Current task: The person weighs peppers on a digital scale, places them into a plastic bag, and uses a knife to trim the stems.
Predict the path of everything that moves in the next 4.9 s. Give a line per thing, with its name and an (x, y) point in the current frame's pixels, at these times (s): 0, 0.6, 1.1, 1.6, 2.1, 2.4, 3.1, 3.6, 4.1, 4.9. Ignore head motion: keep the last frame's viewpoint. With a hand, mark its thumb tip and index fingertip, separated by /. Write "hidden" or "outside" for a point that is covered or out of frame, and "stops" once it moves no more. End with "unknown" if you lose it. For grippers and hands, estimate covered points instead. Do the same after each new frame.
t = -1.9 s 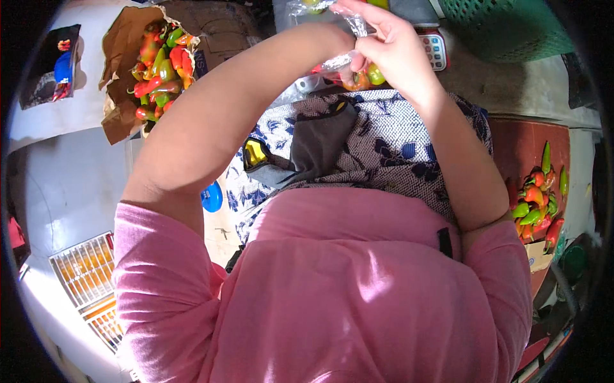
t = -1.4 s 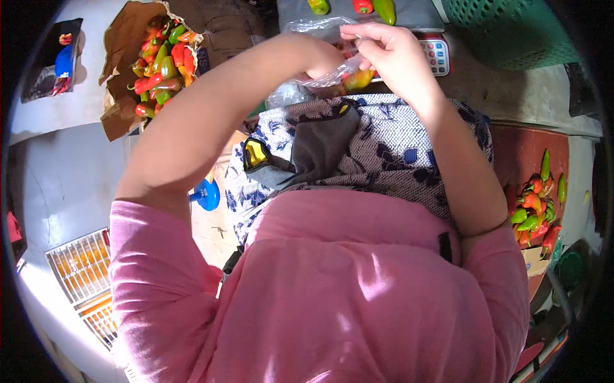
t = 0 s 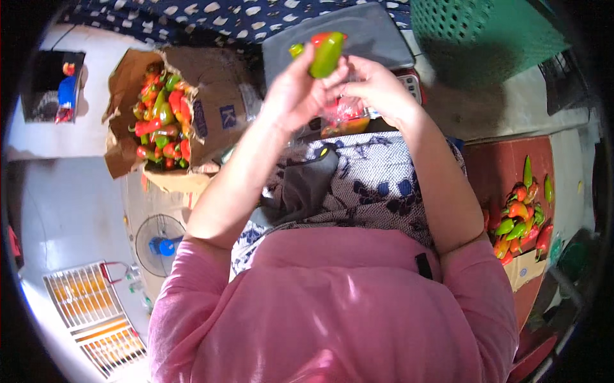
clear plastic bag: (343, 110) (272, 120) (284, 128) (319, 138) (287, 130) (305, 105) outside (341, 12) (343, 28) (216, 166)
long green pepper: (327, 55) (267, 138) hidden hidden hidden hidden (353, 8) (357, 40) (365, 52) (221, 228)
red pepper: (320, 39) (320, 39) (320, 39) (320, 39) (320, 39) (320, 39) (335, 34) outside (331, 32) (207, 231)
small green pepper: (296, 51) (296, 51) (296, 51) (296, 51) (296, 51) (296, 51) (281, 14) outside (302, 14) (237, 138)
left hand: (312, 47)/(336, 49) (258, 122)/(257, 128) (288, 167)/(296, 154) (332, 145)/(330, 127) (323, 139)/(327, 132) (293, 41)/(299, 36) (320, 39)/(318, 33) outside (310, 12)/(307, 4) (234, 176)/(251, 136)
right hand: (345, 91)/(331, 67) (287, 149)/(273, 118) (277, 169)/(257, 142) (279, 185)/(253, 163) (300, 142)/(276, 112) (332, 102)/(309, 74) outside outside outside (157, 116)/(132, 87)

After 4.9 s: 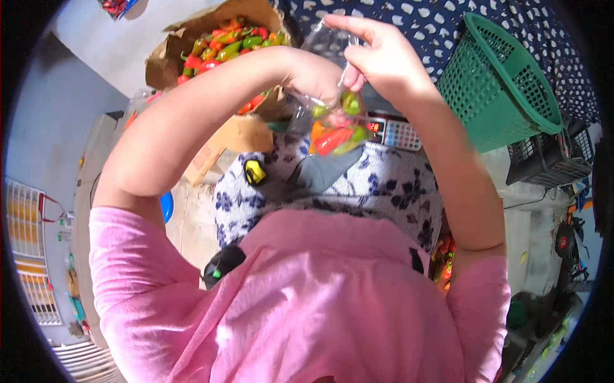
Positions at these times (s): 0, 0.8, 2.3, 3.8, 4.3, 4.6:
clear plastic bag: (334, 110) (313, 135) (349, 91) (365, 118) (342, 134) (347, 117)
long green pepper: (353, 140) (338, 156) hidden hidden hidden (351, 152)
red pepper: (332, 141) (311, 152) (369, 147) (334, 151) (325, 167) (342, 138)
left hand: (332, 125)/(349, 108) (316, 133)/(317, 128) (382, 130)/(367, 86) (368, 127)/(367, 129) (364, 109)/(358, 104) (340, 82)/(335, 70)
right hand: (348, 56)/(325, 25) (301, 109)/(275, 70) (368, 72)/(350, 38) (337, 158)/(328, 147) (315, 159)/(314, 154) (348, 120)/(340, 122)

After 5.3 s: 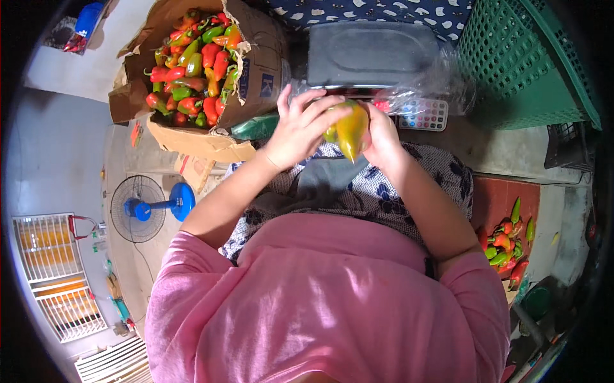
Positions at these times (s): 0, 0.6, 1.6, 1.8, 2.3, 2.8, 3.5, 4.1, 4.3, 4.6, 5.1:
clear plastic bag: (353, 123) (354, 118) (318, 163) (318, 171) (339, 194) (335, 170) (317, 146) (340, 160) (323, 151) (345, 132) (339, 133)
long green pepper: (358, 146) (361, 144) (334, 179) (339, 190) (350, 188) (360, 186) hidden hidden hidden hidden hidden
red pepper: (352, 115) (359, 104) (321, 167) (324, 180) (344, 205) (326, 171) (313, 132) (350, 159) (327, 153) (344, 136) (337, 140)
left hand: (325, 133)/(344, 108) (330, 133)/(341, 112) (222, 57)/(228, 69) (159, 76)/(171, 72) (317, 172)/(325, 163) (305, 145)/(308, 135) (352, 155)/(360, 170) (320, 136)/(312, 129) (321, 130)/(310, 127) (338, 115)/(333, 108) (332, 127)/(326, 123)
right hand: (362, 102)/(344, 102) (372, 91)/(351, 90) (316, 143)/(318, 160) (317, 155)/(321, 170) (331, 178)/(327, 191) (328, 131)/(310, 143) (340, 122)/(343, 135) (337, 129)/(326, 123) (333, 133)/(329, 126) (344, 119)/(347, 118) (341, 128)/(340, 125)

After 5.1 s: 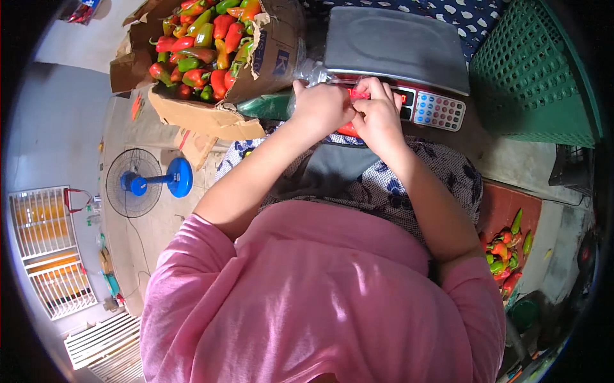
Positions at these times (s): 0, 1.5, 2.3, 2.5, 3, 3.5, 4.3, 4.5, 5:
clear plastic bag: (352, 120) (356, 111) (378, 121) (374, 125) (366, 122) (357, 118) (329, 122) (341, 125) (373, 135)
red pepper: (349, 127) (353, 113) (372, 123) (367, 126) (354, 133) (339, 140) hidden hidden hidden
left hand: (345, 113)/(340, 107) (355, 97)/(354, 96) (380, 112)/(382, 111) (364, 120)/(365, 116) (343, 133)/(350, 136) (339, 132)/(339, 127) (339, 126)/(343, 123) (368, 144)/(367, 140) (369, 155)/(372, 157)
right hand: (355, 115)/(355, 112) (357, 98)/(370, 120) (370, 79)/(366, 98) (376, 79)/(380, 106) (339, 110)/(332, 124) (343, 128)/(344, 142) (367, 181)/(384, 184) (373, 133)/(381, 138) (376, 165)/(383, 175)

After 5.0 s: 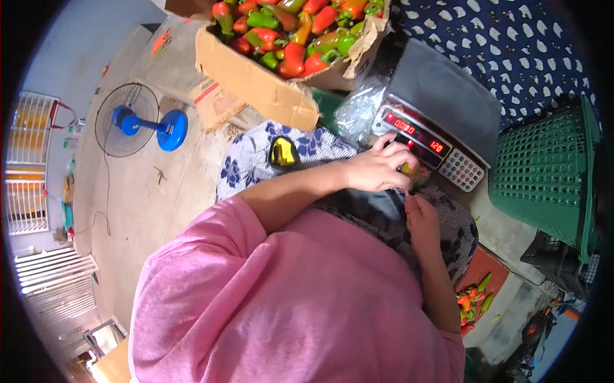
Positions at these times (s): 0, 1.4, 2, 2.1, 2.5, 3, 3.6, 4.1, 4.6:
clear plastic bag: (410, 172) (383, 233) (423, 175) (424, 173) (375, 191) (486, 182) (441, 94) (440, 94) (440, 87)
red pepper: hidden (383, 237) (414, 176) (419, 172) (373, 176) (479, 165) (429, 80) (427, 81) (424, 79)
red-handled knife: hidden hidden hidden hidden hidden hidden hidden (491, 214) (434, 87)
left hand: (399, 188)/(401, 191) (401, 214)/(396, 210) (397, 249)/(398, 241) (402, 239)/(402, 233) (383, 226)/(379, 224) (508, 89)/(487, 115) (408, 98)/(403, 83) (417, 94)/(412, 94) (414, 92)/(413, 98)
right hand: (405, 200)/(404, 210) (386, 223)/(382, 220) (401, 200)/(409, 191) (399, 194)/(408, 180) (356, 177)/(371, 153) (501, 181)/(498, 172) (471, 174)/(478, 164) (494, 205)/(491, 198) (435, 109)/(433, 101)

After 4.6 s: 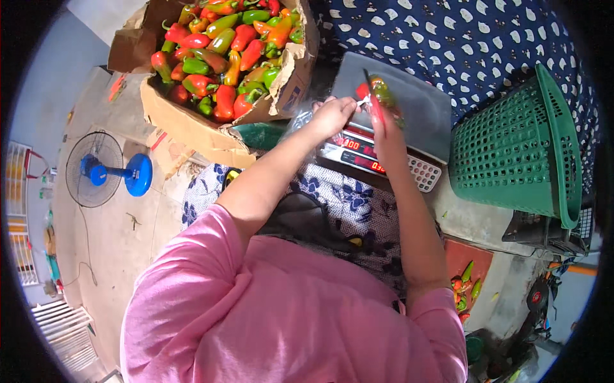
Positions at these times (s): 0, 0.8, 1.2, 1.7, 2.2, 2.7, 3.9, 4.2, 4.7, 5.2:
red-handled knife: (373, 99) (362, 116) (362, 111) (360, 107) (378, 102) (395, 98) (466, 218) (441, 257) hidden hidden
left hand: (355, 107)/(356, 112) (357, 110)/(354, 115) (357, 109)/(355, 114) (358, 111)/(355, 116) (358, 114)/(358, 119) (342, 126)/(330, 91) (380, 192)/(377, 190) (362, 170)/(369, 165) (339, 149)/(340, 120) (321, 178)/(327, 166)
right hand: (376, 120)/(375, 112) (363, 121)/(368, 119) (365, 124)/(370, 122) (363, 120)/(366, 121) (364, 121)/(368, 123) (376, 114)/(400, 100) (460, 222)/(464, 213) (437, 258)/(445, 251) (439, 256)/(445, 251) (445, 246)/(451, 242)

